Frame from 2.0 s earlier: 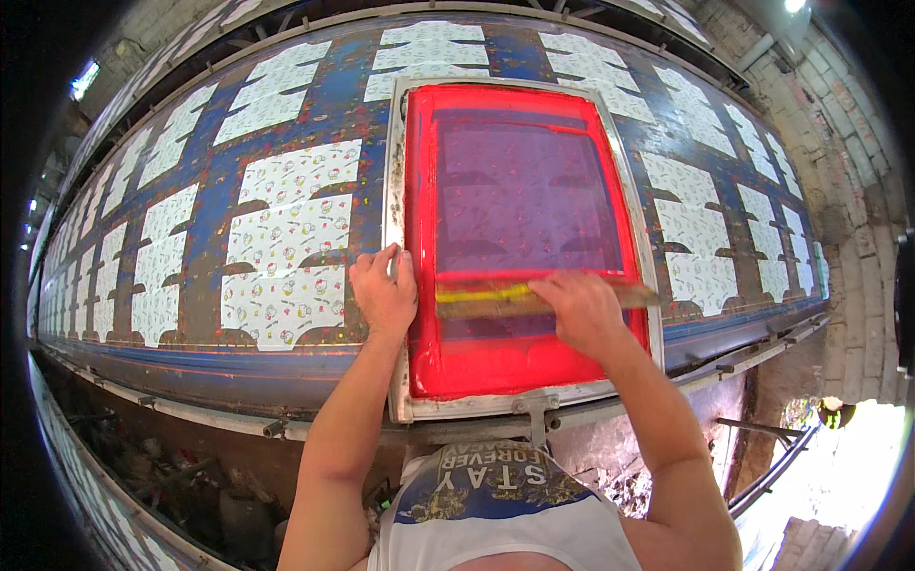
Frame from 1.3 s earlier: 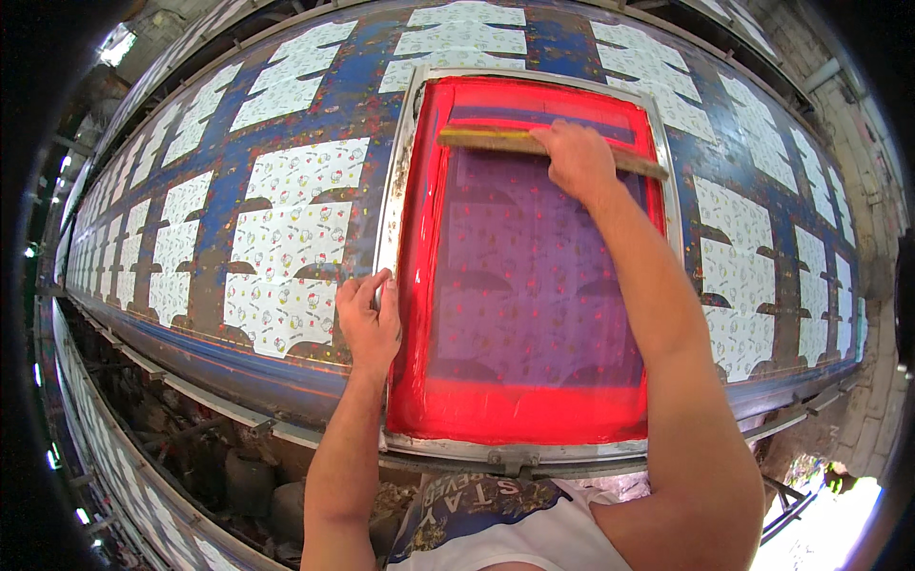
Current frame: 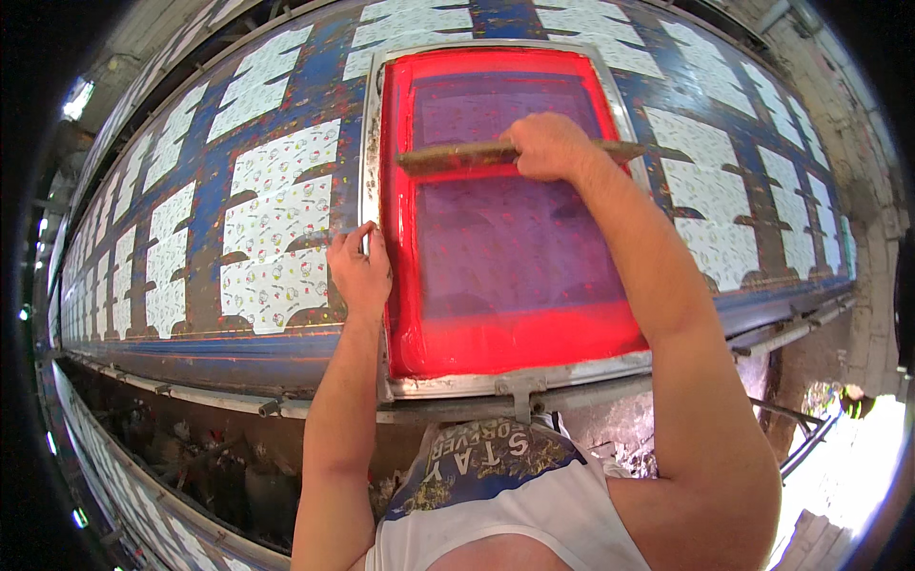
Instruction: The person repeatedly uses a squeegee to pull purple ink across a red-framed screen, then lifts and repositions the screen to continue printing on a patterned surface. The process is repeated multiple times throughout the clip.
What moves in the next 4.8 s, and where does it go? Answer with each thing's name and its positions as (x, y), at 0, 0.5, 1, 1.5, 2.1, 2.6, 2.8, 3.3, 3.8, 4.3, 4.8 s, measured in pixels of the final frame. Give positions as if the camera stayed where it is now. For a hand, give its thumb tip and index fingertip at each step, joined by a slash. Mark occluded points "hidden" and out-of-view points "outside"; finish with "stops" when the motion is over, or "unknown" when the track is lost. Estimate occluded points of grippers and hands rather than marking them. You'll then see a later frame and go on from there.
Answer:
screen printing frame with red border: (515, 207) (520, 212) (523, 195) (528, 197) (539, 194) (624, 181) (679, 191) (722, 204) (728, 215) (700, 209) (712, 217)
paint-stained wooden squeegee: (522, 153) (544, 314) (538, 364) (526, 353) (532, 364) (620, 341) (675, 331) (719, 329) (727, 327) (744, 320) (743, 328)
left hand: (374, 232)/(368, 226) (381, 223)/(373, 215) (382, 232)/(369, 212) (365, 239)/(352, 223) (359, 246)/(349, 228) (432, 204)/(422, 194) (521, 208)/(513, 195) (613, 218)/(611, 212) (622, 220)/(619, 215) (618, 224)/(611, 213) (635, 217)/(627, 205)
right hand: (528, 158)/(515, 152) (557, 324)/(532, 307) (552, 383)/(524, 355) (650, 309)/(658, 279) (658, 307)/(660, 286) (723, 279)/(723, 261) (751, 277)/(750, 262) (770, 287)/(770, 272) (774, 298)/(779, 279) (757, 336)/(752, 320) (754, 330)/(746, 316)

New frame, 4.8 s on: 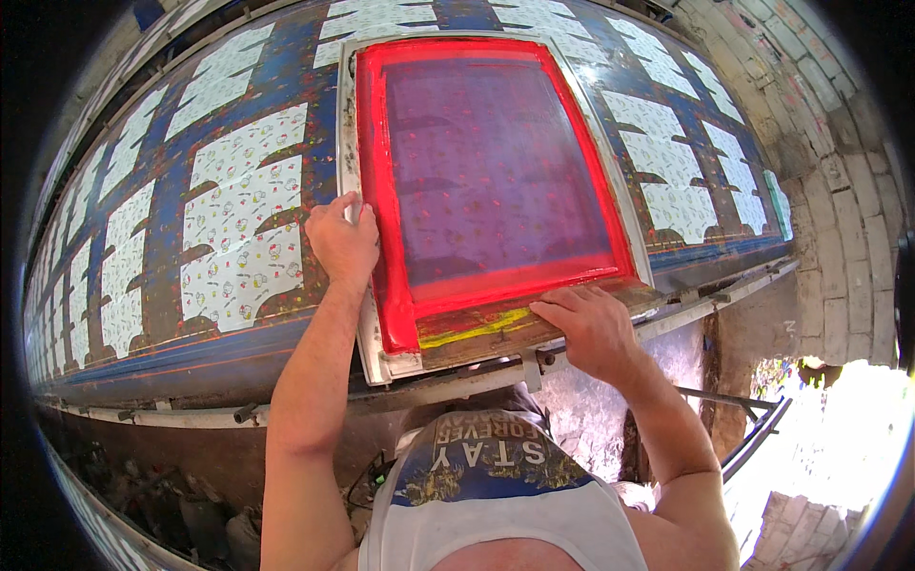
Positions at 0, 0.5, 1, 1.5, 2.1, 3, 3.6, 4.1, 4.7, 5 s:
screen printing frame with red border: (490, 183) (487, 178) (479, 175) (478, 172) (484, 176) (495, 179) (504, 174) (503, 173) (576, 150) (646, 161)
paint-stained wooden squeegee: (538, 323) (502, 173) (474, 75) (478, 61) (491, 104) (538, 331) (513, 330) (528, 336) (591, 305) (662, 287)
left hand: (362, 209)/(352, 198) (351, 215)/(349, 205) (347, 221)/(344, 211) (345, 222)/(346, 210) (337, 215)/(339, 204) (355, 207)/(336, 189) (333, 222)/(316, 201) (334, 230)/(321, 211) (386, 177)/(376, 165) (512, 171)/(508, 158)
right hand: (563, 324)/(539, 305) (520, 178)/(499, 162) (480, 79)/(463, 71) (487, 65)/(469, 57) (501, 107)/(487, 101) (555, 342)/(528, 318) (630, 266)/(629, 239) (634, 265)/(630, 241) (678, 232)/(675, 215) (717, 232)/(713, 221)

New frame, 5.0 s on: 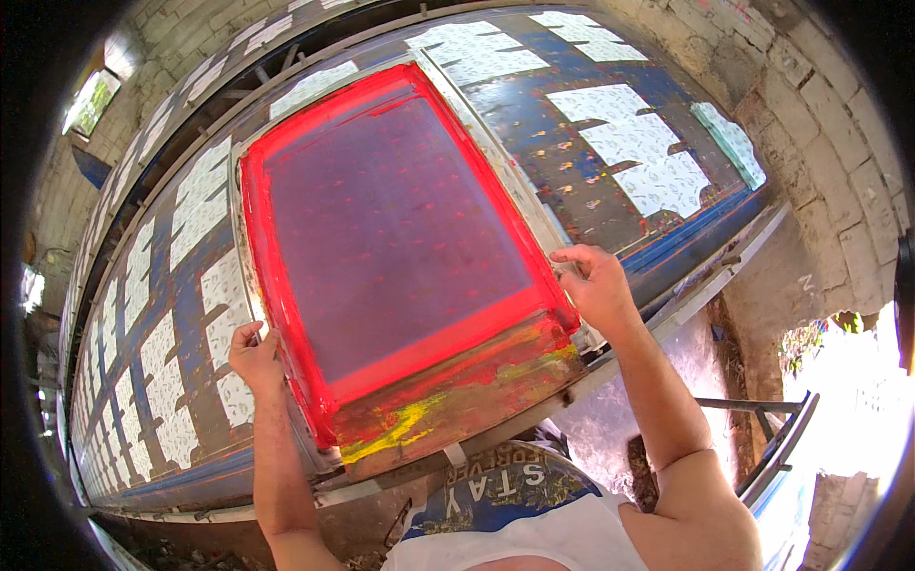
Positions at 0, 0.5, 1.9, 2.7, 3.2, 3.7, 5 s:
screen printing frame with red border: (389, 246) (475, 221) (467, 227) (465, 228) (452, 224) (454, 223) (468, 235)
paint-stained wooden squeegee: (460, 400) (537, 369) (548, 342) (499, 271) (419, 132) (420, 126) (527, 309)
left hand: (273, 331)/(261, 325) (328, 313)/(317, 313) (360, 298)/(339, 280) (358, 311)/(348, 300) (348, 311)/(343, 298) (349, 309)/(344, 296) (354, 295)/(341, 285)
right hand: (563, 274)/(554, 258) (619, 257)/(613, 242) (569, 344)/(534, 332) (513, 274)/(490, 263) (425, 134)/(413, 132) (428, 128)/(411, 126) (548, 305)/(520, 301)

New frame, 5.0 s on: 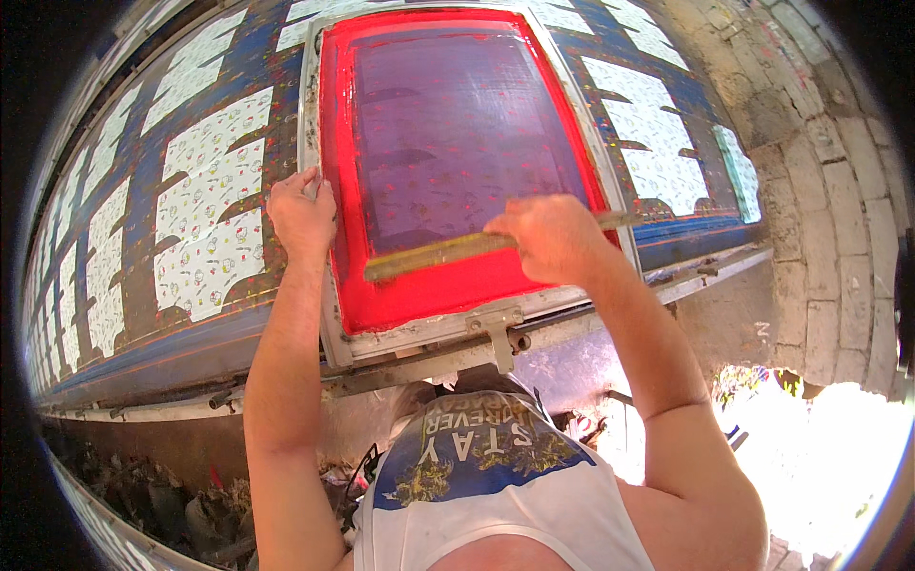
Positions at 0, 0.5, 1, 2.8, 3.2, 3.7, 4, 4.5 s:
screen printing frame with red border: (460, 154) (460, 154) (473, 147) (668, 152) (672, 153) (647, 152) stops
paint-stained wooden squeegee: (503, 241) (519, 305) (493, 302) (688, 263) (693, 258) (706, 245) (704, 235) (700, 241)
left hand: (322, 184)/(312, 171) (315, 189)/(299, 171) (301, 206)/(287, 183) (560, 161)/(556, 156) (572, 159)/(569, 155) (575, 155)/(555, 130) (571, 160)/(565, 136) (573, 160)/(572, 144)
right hand: (526, 243)/(497, 230) (536, 327)/(504, 295) (618, 245)/(618, 218) (728, 235)/(725, 217) (730, 233)/(730, 214) (721, 262)/(714, 245) (714, 239)/(701, 226) (707, 243)/(699, 227)

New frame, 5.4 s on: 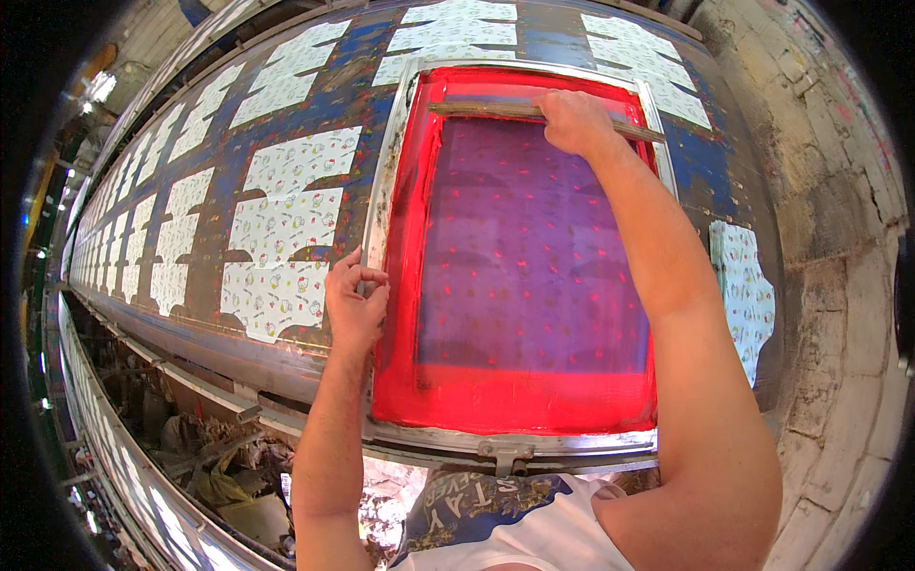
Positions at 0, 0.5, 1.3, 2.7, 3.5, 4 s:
screen printing frame with red border: (529, 243) (527, 245) (530, 254) (554, 240) (448, 566) outside
paint-stained wooden squeegee: (548, 116) (550, 107) (553, 222) (529, 448) outside (656, 562)
left hand: (381, 289)/(381, 278) (382, 287)/(380, 281) (379, 268)/(377, 256) (301, 283)/(288, 267) outside outside
right hand: (551, 120)/(543, 112) (559, 111)/(550, 105) (571, 231)/(560, 222) (656, 382)/(657, 355) (658, 474)/(623, 454) (727, 482)/(686, 481)

